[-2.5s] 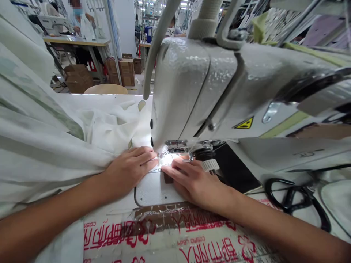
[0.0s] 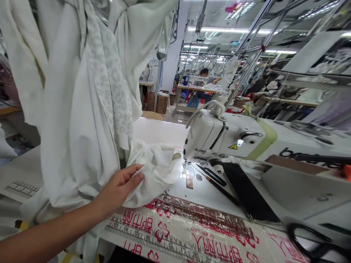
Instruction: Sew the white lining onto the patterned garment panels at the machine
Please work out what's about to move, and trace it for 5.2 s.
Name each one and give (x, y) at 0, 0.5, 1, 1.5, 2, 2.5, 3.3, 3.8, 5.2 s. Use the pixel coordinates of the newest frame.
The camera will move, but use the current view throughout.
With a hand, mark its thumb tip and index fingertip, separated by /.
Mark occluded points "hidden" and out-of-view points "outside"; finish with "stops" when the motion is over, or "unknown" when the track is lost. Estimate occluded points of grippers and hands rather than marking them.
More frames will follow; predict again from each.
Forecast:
white garment with patterned panels: (112, 150) (121, 156) (111, 142) (123, 146) (126, 148) (122, 151) (117, 150) (121, 148) hidden
large black scissors: (321, 240) (321, 240) (321, 240) (321, 240) (321, 240) (321, 240) (321, 240) (321, 240) (324, 255)
left hand: (147, 173)/(150, 176) (150, 173)/(148, 176) (150, 163)/(142, 162) (168, 172)/(158, 173) (168, 186)/(163, 190) (160, 188)/(160, 188) (155, 190)/(157, 189) (149, 199)/(154, 201) unknown

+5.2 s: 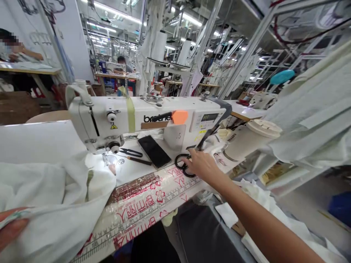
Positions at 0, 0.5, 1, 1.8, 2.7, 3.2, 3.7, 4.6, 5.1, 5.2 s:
large black scissors: (185, 162) (193, 176) (133, 197) (64, 208) (112, 196) (207, 177) (195, 174) (155, 163) stops
right hand: (183, 156)/(188, 156) (206, 186)/(202, 167) (131, 208)/(117, 192) (68, 219)/(67, 194) (92, 218)/(104, 197) (200, 178)/(201, 169) (172, 162)/(166, 158) outside outside outside

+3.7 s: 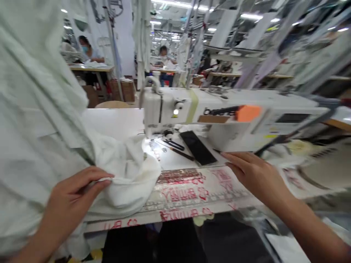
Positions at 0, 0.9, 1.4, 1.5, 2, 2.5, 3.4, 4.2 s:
white garment with patterned panels: hidden (36, 144) (40, 144) (38, 144) (41, 147) (36, 147) (47, 146) (46, 148)
large black scissors: (256, 181) (223, 158) stops
right hand: (224, 163)/(215, 157) (97, 179)/(100, 180) (104, 176)/(99, 175) (103, 176)/(100, 175) (103, 181)/(97, 178) (105, 180)/(103, 179) (110, 177)/(111, 186) (104, 181)/(107, 180)

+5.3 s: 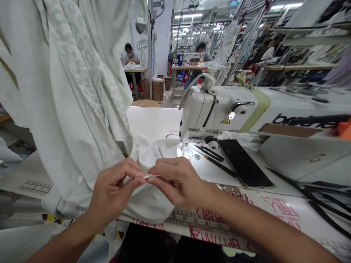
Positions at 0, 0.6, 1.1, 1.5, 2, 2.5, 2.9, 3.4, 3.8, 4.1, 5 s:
white garment with patterned panels: (108, 139) (107, 137) (106, 137) (106, 137) (107, 137) (106, 139) (106, 140) (114, 137) (116, 143) (118, 148) (118, 142)
small black thread snips: (211, 153) (211, 153) (211, 153) (211, 153) (211, 153) (211, 153) (211, 153) (211, 153) (211, 153) (209, 150) (218, 234)
left hand: (146, 177)/(146, 182) (141, 174)/(139, 177) (140, 176)/(140, 179) (144, 177)/(145, 178) (143, 175)/(138, 175) (141, 174)/(142, 177) (144, 172)/(145, 173) (141, 175)/(146, 171) unknown
right hand: (151, 182)/(155, 188) (147, 183)/(147, 178) (149, 179)/(149, 177) (150, 178)/(149, 180) (149, 179)/(148, 178) (147, 182)/(146, 175) (146, 177)/(149, 178) (147, 174)/(149, 174) (213, 162)/(211, 159) (211, 160)/(212, 154) (215, 233)/(204, 219)

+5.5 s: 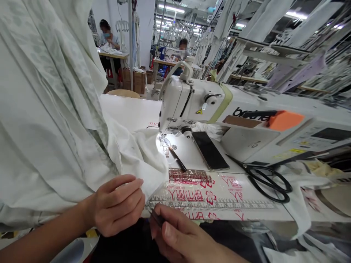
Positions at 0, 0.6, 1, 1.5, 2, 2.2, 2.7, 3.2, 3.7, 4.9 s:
white garment with patterned panels: (82, 133) (84, 134) (85, 134) (85, 133) (85, 133) (85, 132) (81, 136) (79, 141) (81, 142) (83, 135)
small black thread snips: (158, 219) (160, 207) (157, 206) (158, 205) (155, 203) (158, 201) (163, 169) (163, 160) (159, 156) (163, 201)
left hand: (140, 199)/(143, 201) (139, 199)/(145, 197) (139, 198)/(144, 198) (140, 197)/(144, 198) (140, 201)/(145, 198) (138, 199)/(138, 201) (144, 160)/(148, 161) (130, 177)/(131, 184) (122, 169)/(126, 181) (141, 200)/(144, 202)
right hand: (164, 220)/(156, 235) (162, 199)/(151, 224) (159, 198)/(151, 224) (160, 198)/(152, 222) (157, 198)/(155, 221) (159, 197)/(156, 219) (154, 173)/(155, 165) (152, 163)/(164, 170) (149, 162)/(160, 168) (160, 206)/(156, 211)

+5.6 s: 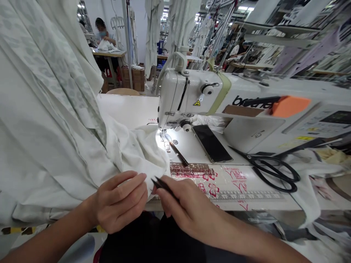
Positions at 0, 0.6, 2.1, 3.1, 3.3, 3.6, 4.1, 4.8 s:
white garment with patterned panels: (82, 131) (83, 132) (83, 130) (73, 121) (74, 125) (75, 133) (76, 131) (75, 128)
small black thread snips: (164, 187) (171, 176) (168, 171) (150, 171) (161, 158) (160, 177) (153, 169) (156, 164)
left hand: (142, 194)/(146, 195) (139, 165)/(139, 171) (132, 149)/(129, 157) (130, 153)/(132, 158) (129, 169)/(132, 172) (137, 167)/(132, 179) (132, 167)/(122, 180) (134, 166)/(128, 178)
right hand: (163, 190)/(161, 199) (154, 175)/(156, 177) (156, 166)/(159, 171) (159, 165)/(145, 166) (153, 160)/(147, 159) (151, 168)/(143, 172) (149, 168)/(143, 167) (143, 164)/(141, 165)

